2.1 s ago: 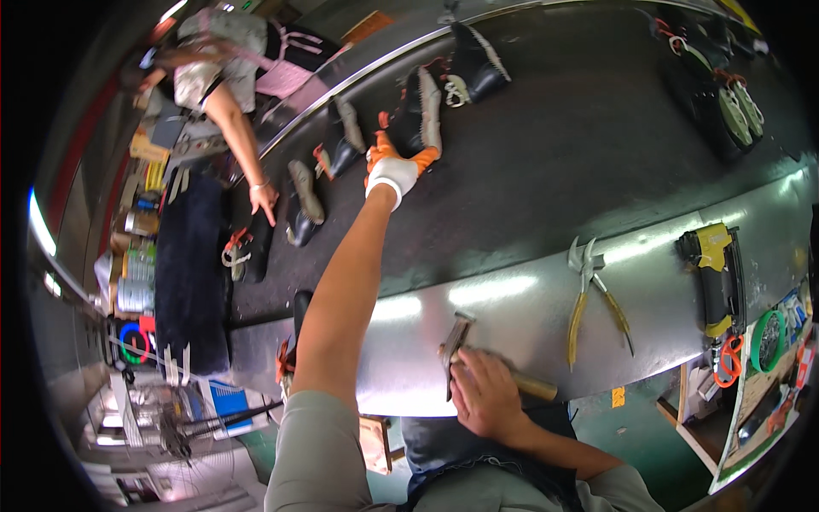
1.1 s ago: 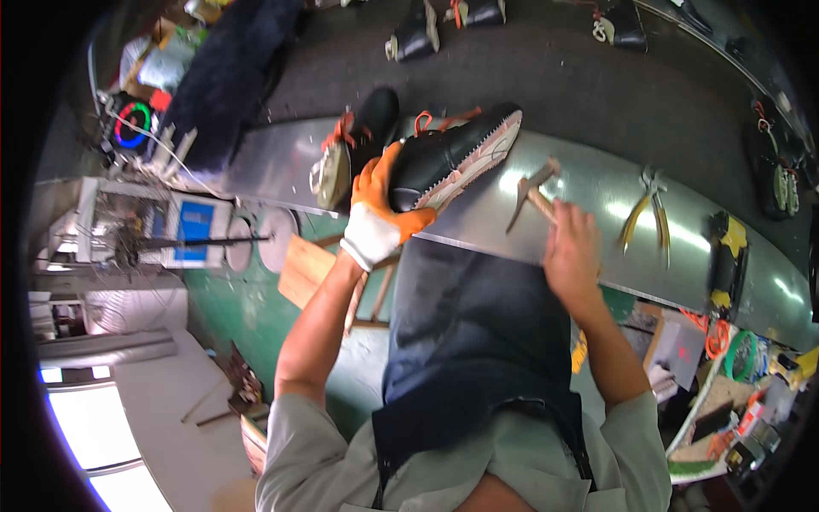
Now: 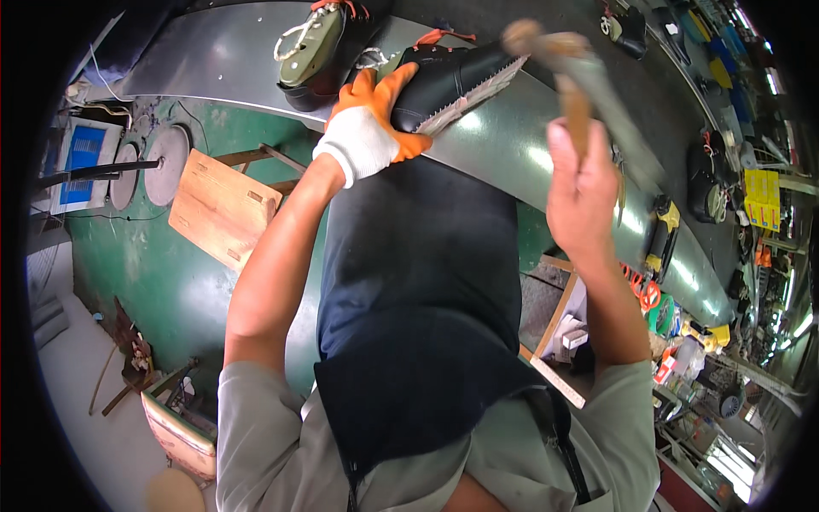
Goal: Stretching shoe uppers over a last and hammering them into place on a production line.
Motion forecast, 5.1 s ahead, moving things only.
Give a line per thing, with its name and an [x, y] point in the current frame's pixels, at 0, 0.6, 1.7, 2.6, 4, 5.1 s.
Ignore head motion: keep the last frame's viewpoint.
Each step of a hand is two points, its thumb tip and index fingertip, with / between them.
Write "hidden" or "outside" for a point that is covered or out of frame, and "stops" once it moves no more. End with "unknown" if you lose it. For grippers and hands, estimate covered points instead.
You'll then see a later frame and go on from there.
black shoe on a last with orange laces: [450, 87] [452, 78] [488, 120] [473, 155] [488, 223] [507, 233]
wooden-handled hammer: [573, 100] [520, 116] [581, 175] [581, 175] [584, 168] [550, 157]
left hand: [420, 136]/[410, 62] [416, 129]/[400, 59] [439, 186]/[449, 100] [427, 244]/[419, 177] [496, 248]/[495, 192] [453, 243]/[493, 193]
right hand: [540, 133]/[548, 138] [514, 130]/[521, 132] [518, 175]/[485, 171] [495, 187]/[452, 166] [579, 192]/[589, 177] [555, 177]/[568, 175]

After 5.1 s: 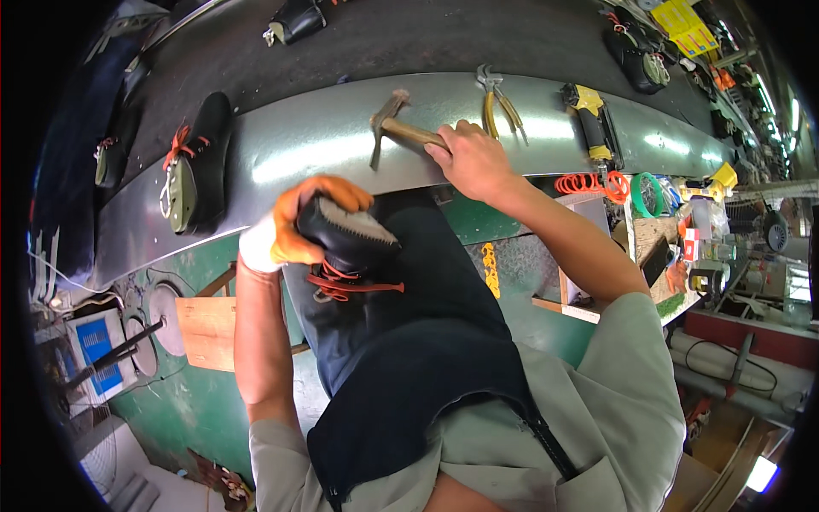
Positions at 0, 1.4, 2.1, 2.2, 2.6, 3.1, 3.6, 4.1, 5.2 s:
black shoe on a last with orange laces: [348, 238] [342, 237] [398, 270] [398, 270] [398, 268] [404, 257] [403, 252] [404, 247] [376, 193]
wooden-handled hammer: [409, 133] [422, 137] [422, 137] [422, 137] [422, 137] [422, 137] [422, 137] [422, 137] [445, 124]
yellow and black pneumatic nail gun: [590, 123] [606, 115] [521, 264] [524, 265] [516, 263] [522, 270] [510, 274] [523, 257] [568, 114]
left hand: [330, 268]/[352, 206] [379, 271]/[331, 200] [410, 302]/[408, 226] [410, 300]/[408, 224] [413, 301]/[409, 224] [412, 293]/[412, 208] [412, 289]/[410, 204] [413, 284]/[410, 200] [417, 201]/[344, 162]
right hand: [440, 143]/[455, 131] [609, 113]/[601, 108] [530, 310]/[513, 274] [529, 312]/[513, 274] [521, 310]/[508, 280] [532, 309]/[511, 274] [527, 298]/[497, 260] [536, 272]/[516, 232] [467, 116]/[474, 138]

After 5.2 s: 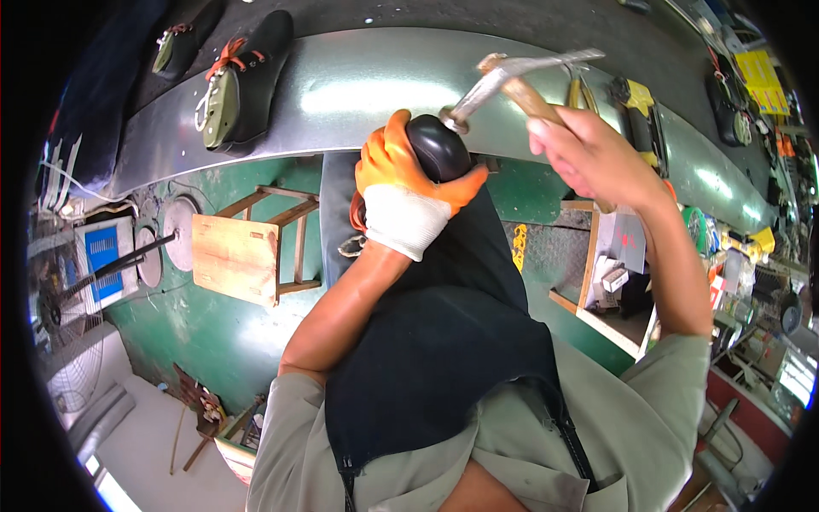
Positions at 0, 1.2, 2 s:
black shoe on a last with orange laces: [433, 154] [363, 170] [378, 103]
wooden-handled hammer: [531, 102] [509, 109] [509, 109]
left hand: [474, 172]/[404, 114] [267, 126]/[327, 73] [391, 151]/[376, 95]
right hand: [555, 100]/[552, 124] [429, 268]/[435, 162] [403, 205]/[454, 120]

